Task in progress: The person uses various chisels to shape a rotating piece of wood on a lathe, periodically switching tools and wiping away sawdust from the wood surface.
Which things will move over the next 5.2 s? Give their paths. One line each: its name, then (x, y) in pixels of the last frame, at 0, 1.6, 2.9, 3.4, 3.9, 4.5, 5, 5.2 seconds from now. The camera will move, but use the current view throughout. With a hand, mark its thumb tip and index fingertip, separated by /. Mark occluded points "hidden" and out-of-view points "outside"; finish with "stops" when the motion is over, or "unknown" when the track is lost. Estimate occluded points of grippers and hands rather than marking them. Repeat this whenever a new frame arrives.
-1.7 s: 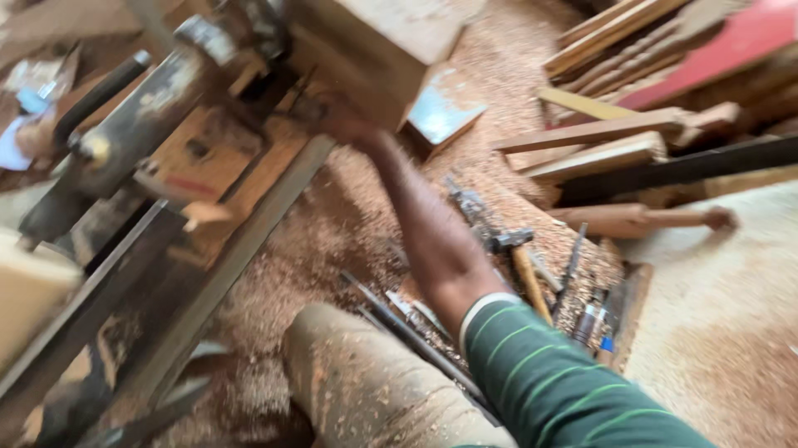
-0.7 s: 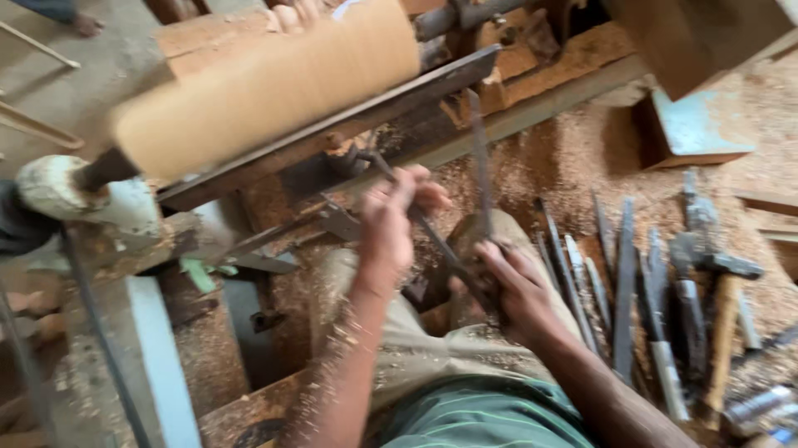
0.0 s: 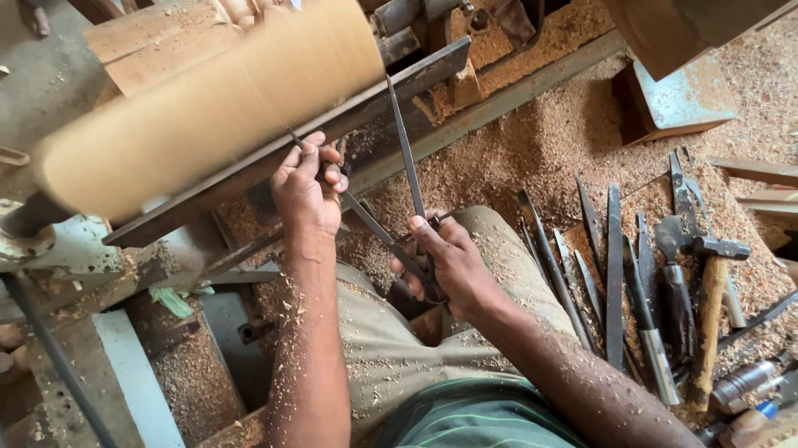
metal divider calipers: (401, 214) hidden (540, 87) stops
narrow chisel with dark round handle: (531, 251) (531, 251) (568, 313) (463, 259) (410, 273) (401, 270) (398, 267) (399, 264)
left hand: (309, 144)/(321, 136) (358, 330)/(353, 314) (380, 345)/(381, 327) (417, 203)/(441, 227) (317, 121)/(332, 123) (303, 110)/(340, 115) (308, 103)/(342, 116) (308, 102)/(340, 119)
right hand: (418, 218)/(415, 231) (621, 115)/(627, 111) (554, 313)/(563, 308) (472, 311)/(476, 284) (424, 340)/(416, 279) (408, 342)/(405, 283) stops

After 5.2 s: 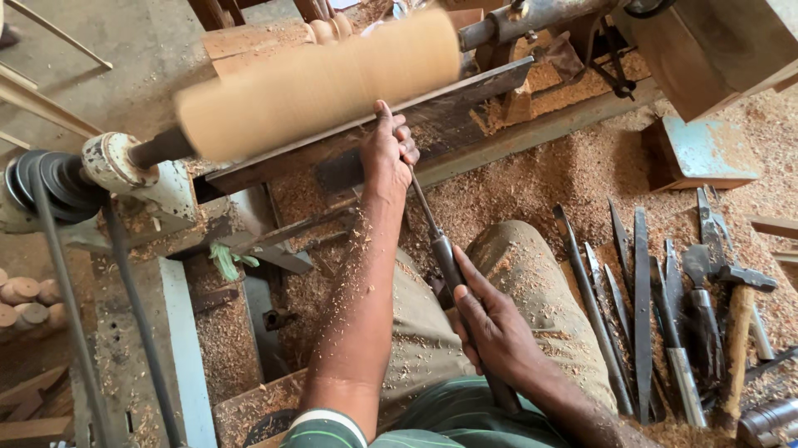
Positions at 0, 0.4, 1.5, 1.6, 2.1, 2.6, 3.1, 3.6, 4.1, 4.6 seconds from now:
narrow chisel with dark round handle: (441, 249) (444, 245) (438, 239) (442, 237) stops
right hand: (457, 294)/(455, 246) (463, 288)/(459, 243) (452, 285)/(451, 238) (456, 281)/(455, 235) (463, 278)/(459, 232) (456, 282)/(456, 236) (457, 274)/(458, 230) (463, 267)/(461, 225) (462, 273)/(459, 228) (458, 275)/(455, 231)

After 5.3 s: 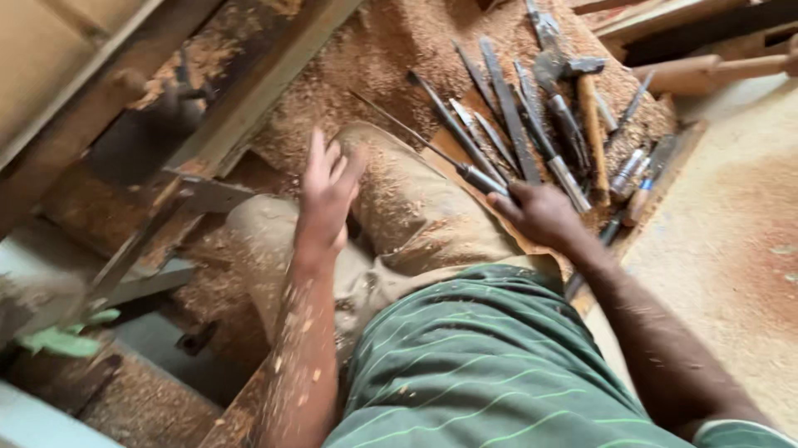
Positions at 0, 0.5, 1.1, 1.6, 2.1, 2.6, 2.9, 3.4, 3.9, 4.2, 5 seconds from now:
wide flat steel chisel: (509, 112) (509, 112) (490, 113) (499, 118) (354, 144) (295, 160) (296, 164) (289, 157) (291, 164) (289, 168) (293, 159)
left hand: (353, 151)/(318, 136) (295, 243)/(298, 233) (317, 224)/(318, 216) (386, 214)/(377, 194) (284, 103)/(307, 112) (131, 103)/(171, 92) (127, 98)/(179, 94) (120, 106)/(176, 101) (117, 108)/(170, 105) (117, 104)/(159, 106) (115, 101)/(162, 105)
right hand: (492, 202)/(509, 211) (523, 146)/(536, 147) (474, 129)/(473, 123) (486, 112)/(491, 103) (409, 172)/(382, 150) (307, 181)/(278, 140) (311, 186)/(282, 144) (316, 166)/(285, 134) (314, 171)/(280, 134) (306, 175)/(278, 138) (306, 161)/(276, 131)

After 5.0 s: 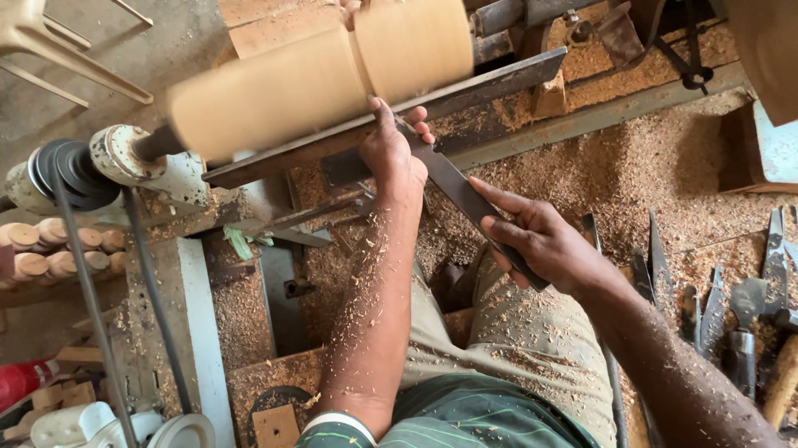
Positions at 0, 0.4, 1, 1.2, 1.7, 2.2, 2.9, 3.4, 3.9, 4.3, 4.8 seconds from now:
wide flat steel chisel: (461, 195) (463, 195) (472, 185) (461, 200) (473, 188) (463, 196) (566, 228) (650, 375) stops
long round steel gouge: (608, 355) (608, 355) (608, 355) (608, 355) (608, 355) (608, 355) (608, 355) (608, 355) (645, 365) outside (440, 278)
left hand: (375, 96)/(399, 111) (372, 101)/(398, 113) (362, 108)/(394, 114) (370, 102)/(401, 116) (363, 107)/(396, 115) (361, 107)/(390, 114) (481, 193)/(490, 189) (480, 246)/(489, 243) (491, 269)/(500, 265) (532, 174)/(547, 199) (410, 76)/(442, 97)
right hand: (484, 223)/(472, 182) (488, 224)/(476, 184) (506, 208)/(483, 172) (486, 229)/(474, 186) (504, 214)/(482, 175) (494, 225)/(473, 180) (605, 281)/(598, 298) (683, 377)/(677, 385) (616, 327)/(624, 325) (581, 316)/(563, 304) (496, 287)/(488, 251)

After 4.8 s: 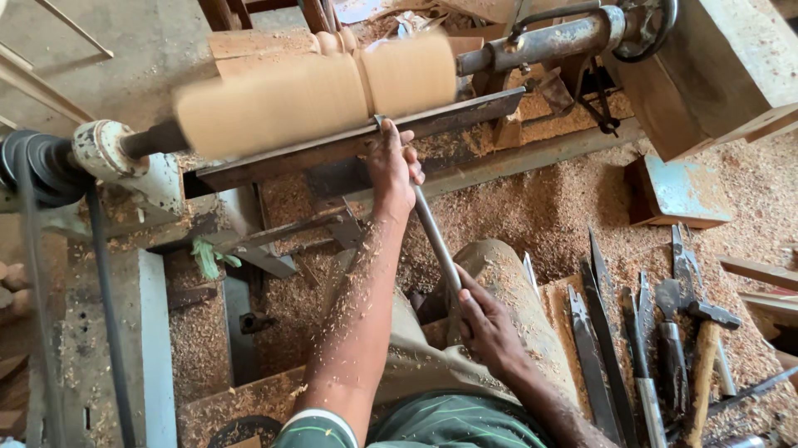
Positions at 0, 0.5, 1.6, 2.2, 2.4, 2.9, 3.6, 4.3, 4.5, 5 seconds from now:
long round steel gouge: (436, 243) (467, 238) (495, 237) (493, 232) (504, 231) (500, 227) (464, 220) (458, 218) (471, 214) (505, 218)
left hand: (387, 122)/(411, 141) (416, 107)/(438, 140) (400, 111)/(429, 140) (410, 95)/(431, 128) (423, 86)/(443, 123) (429, 87)/(449, 124) (405, 92)/(428, 123) (404, 95)/(421, 132) (421, 90)/(444, 124) (461, 87)/(479, 127)
right hand: (464, 294)/(453, 267) (475, 294)/(469, 267) (498, 284)/(490, 269) (480, 289)/(474, 264) (486, 285)/(482, 260) (483, 279)/(478, 252) (465, 282)/(462, 267) (476, 275)/(469, 252) (485, 276)/(480, 253) (515, 280)/(506, 259)

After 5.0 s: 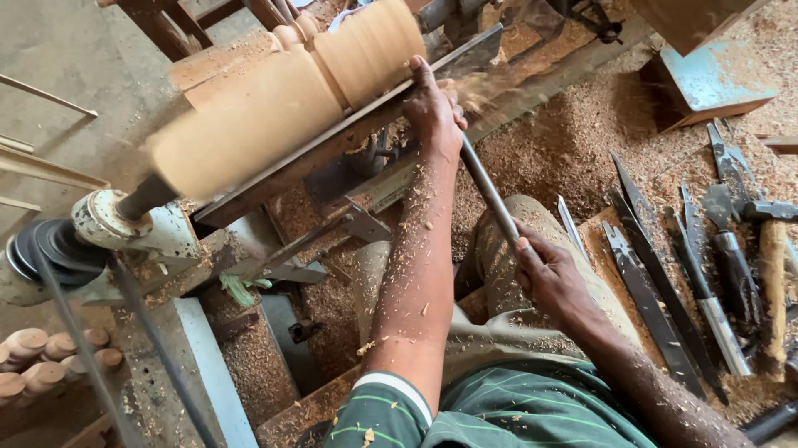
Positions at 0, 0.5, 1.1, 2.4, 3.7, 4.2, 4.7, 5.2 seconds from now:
long round steel gouge: (486, 189) (476, 193) (485, 184) (569, 188) stops
gouge with silver metal handle: (706, 299) (706, 299) (706, 299) (652, 271) (443, 168) (476, 146) (452, 158) (468, 154)
left hand: (413, 59)/(446, 95) (418, 65)/(451, 86) (367, 68)/(402, 92) (526, 218)/(527, 224) (392, 77)/(420, 105) (425, 58)/(459, 81) (389, 78)/(425, 97) (416, 62)/(450, 90)
right hand: (522, 245)/(509, 224) (512, 247)/(502, 219) (488, 242)/(482, 238) (635, 277)/(633, 283) (456, 191)/(455, 161) (487, 166)/(483, 137) (464, 174)/(456, 150) (474, 168)/(471, 144)

